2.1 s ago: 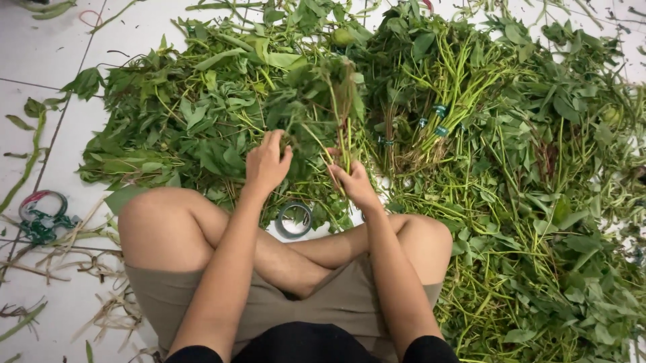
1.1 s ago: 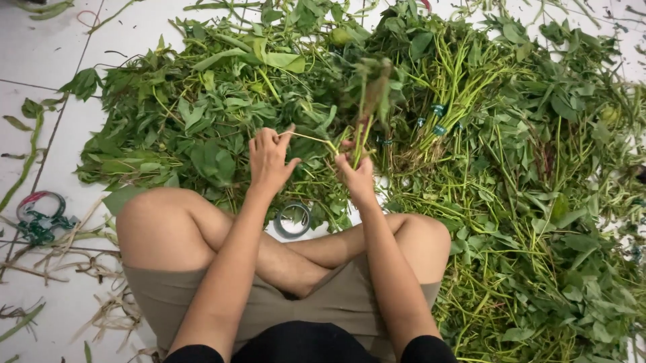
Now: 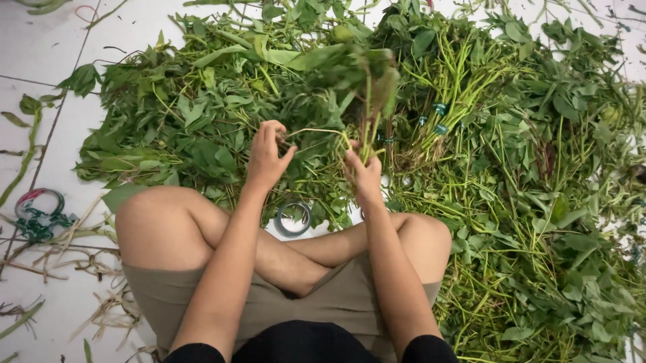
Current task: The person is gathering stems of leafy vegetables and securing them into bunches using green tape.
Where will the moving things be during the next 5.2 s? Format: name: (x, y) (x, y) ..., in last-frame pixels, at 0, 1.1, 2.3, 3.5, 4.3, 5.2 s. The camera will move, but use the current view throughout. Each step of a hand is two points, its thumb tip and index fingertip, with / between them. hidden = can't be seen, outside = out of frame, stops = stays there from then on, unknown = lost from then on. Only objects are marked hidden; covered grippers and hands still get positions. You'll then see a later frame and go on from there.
bunch of leafy greens with reddish stems: (367, 111) (383, 118) (333, 124) (340, 124) (343, 127) (336, 134)
left hand: (293, 145)/(284, 133) (308, 153)/(301, 154) (278, 143)/(246, 121) (297, 141)/(310, 146) (308, 156)/(307, 156) (280, 122)/(280, 128)
right hand: (346, 152)/(349, 144) (365, 148)/(366, 142) (331, 158)/(332, 166) (336, 154)/(325, 155) (338, 155)/(329, 158) (344, 172)/(340, 176)

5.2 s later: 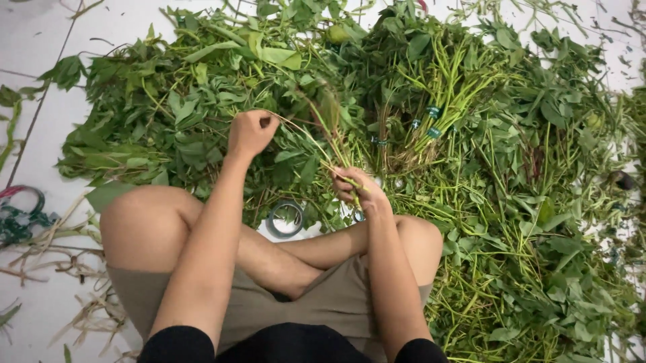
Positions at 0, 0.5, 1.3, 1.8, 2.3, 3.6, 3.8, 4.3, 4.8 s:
bunch of leafy greens with reddish stems: (331, 133) (337, 131) (360, 138) (420, 115) (361, 103) (347, 122) (346, 116) (316, 107) (303, 119)
left hand: (275, 119)/(274, 125) (274, 103)/(271, 114) (251, 100)/(242, 111) (239, 88)/(239, 86) (304, 122)/(300, 124) (265, 140)/(265, 117) (273, 108)/(261, 98) (326, 156)/(319, 148) (315, 155)/(310, 151)
right hand: (337, 171)/(333, 175) (342, 171)/(339, 178) (375, 179)/(374, 189) (428, 167)/(425, 178) (349, 153)/(343, 153) (330, 152)/(332, 146) (329, 157)/(332, 145) (308, 174)/(308, 152) (298, 185)/(318, 137)

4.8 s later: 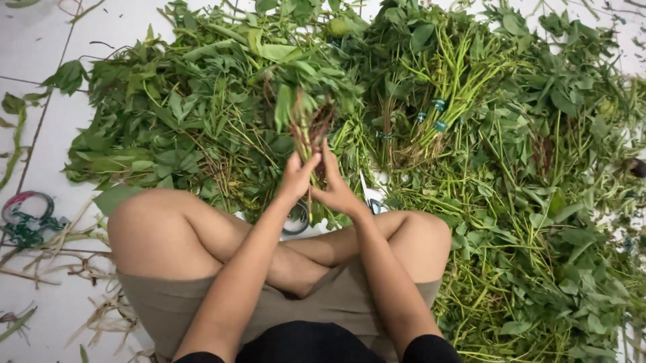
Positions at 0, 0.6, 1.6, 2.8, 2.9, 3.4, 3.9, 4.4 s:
bunch of leafy greens with reddish stems: (308, 119) (298, 118) (346, 113) (320, 101) (307, 88) (292, 100) (305, 117) (312, 127)
roll of green tape: (295, 218) (295, 218) (295, 218) (295, 218) (295, 218) (309, 213) (319, 195) (316, 195)
left hand: (321, 155)/(316, 151) (318, 156)/(317, 153) (337, 173)/(333, 168) (309, 155)/(309, 151) (297, 148)/(298, 144) (288, 154)/(288, 153) (306, 167)/(301, 176) (317, 178)/(307, 182)
right hand: (305, 187)/(323, 137) (313, 180)/(309, 169) (315, 166)/(316, 154) (319, 157)/(311, 155) (311, 179)/(311, 183) (315, 206)/(321, 199) (331, 191)/(335, 184) (335, 189)/(323, 172)

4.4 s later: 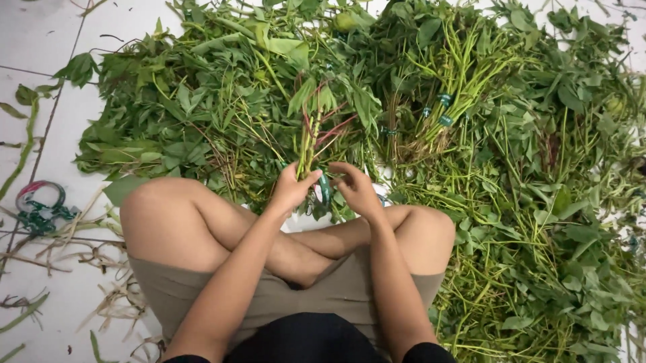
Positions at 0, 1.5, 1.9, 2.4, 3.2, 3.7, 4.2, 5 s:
bunch of leafy greens with reddish stems: (317, 121) (321, 121) (334, 129) (355, 147) (352, 147) (351, 147) (354, 150) (363, 151)
roll of green tape: (322, 190) (322, 199) (308, 215) (312, 205) (311, 200) (312, 195) (316, 192) (318, 188)
left hand: (321, 172)/(311, 176) (315, 171)/(310, 172) (314, 172)/(303, 165) (304, 178)/(312, 169) (312, 186)/(305, 175) (319, 201)/(309, 174) (321, 195)/(312, 176) (327, 190)/(313, 175)
right hand: (339, 183)/(328, 167) (330, 193)/(332, 195) (318, 205)/(316, 204) (319, 195)/(315, 192) (318, 186)/(324, 185) (317, 186)/(322, 185) (321, 183)/(321, 180) (319, 176)/(321, 173)

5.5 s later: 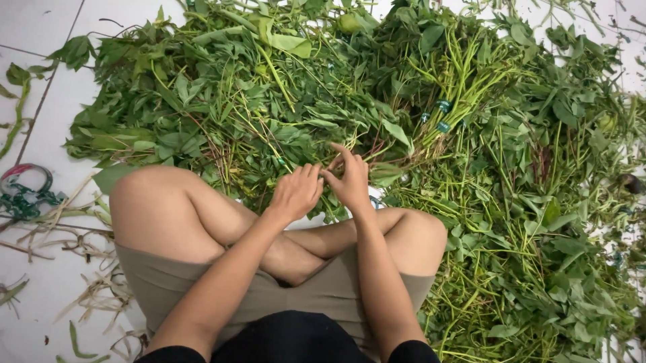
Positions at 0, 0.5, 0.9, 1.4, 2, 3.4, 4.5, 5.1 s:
bunch of leafy greens with reddish stems: (365, 153) (352, 150) (350, 133) (364, 140) (347, 129) (368, 159) (378, 164) (376, 157)
roll of green tape: (316, 188) (312, 191) (313, 182) (316, 186) (316, 182) (319, 158) (327, 158) (326, 151)
left hand: (319, 182)/(315, 170) (309, 164)/(303, 166) (298, 149)/(295, 154) (305, 149)/(301, 150) (303, 144)/(293, 145) (320, 174)/(319, 169) (324, 185)/(308, 180) (321, 184)/(320, 185)
right hand: (322, 173)/(331, 146) (318, 183)/(321, 185) (322, 181)/(315, 180) (315, 196)/(312, 193) (316, 198)/(311, 201) (334, 166)/(328, 157) (324, 160)/(338, 138) (326, 158)/(339, 137)

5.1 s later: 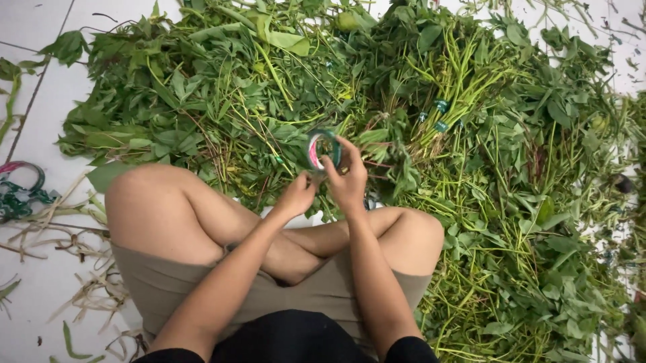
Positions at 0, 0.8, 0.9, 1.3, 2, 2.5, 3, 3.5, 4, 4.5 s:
bunch of leafy greens with reddish stems: (373, 156) (335, 128) (335, 128) (331, 126) (327, 137) (334, 138) (340, 139) (338, 136) (343, 134) (345, 135)
roll of green tape: (324, 150) (323, 172) (323, 173) (324, 180) (309, 189) (309, 188) (310, 189) (308, 189) (310, 190) (313, 189)
scissors: (366, 198) (366, 198) (366, 198) (366, 198) (366, 198) (365, 198) (374, 184) (333, 172) stops
left hand: (319, 184)/(317, 184) (304, 149)/(305, 168) (310, 153)/(303, 171) (314, 158)/(299, 168) (313, 183)/(289, 160) (313, 184)/(297, 162) (316, 186)/(300, 162) stops
right hand: (324, 157)/(338, 136) (322, 185)/(324, 153) (324, 189)/(323, 154) (329, 196)/(322, 162) (375, 195)/(376, 200) (366, 203)/(376, 200) (386, 198)/(390, 188) (347, 180)/(352, 172) (340, 176)/(343, 169) (342, 182)/(345, 171)

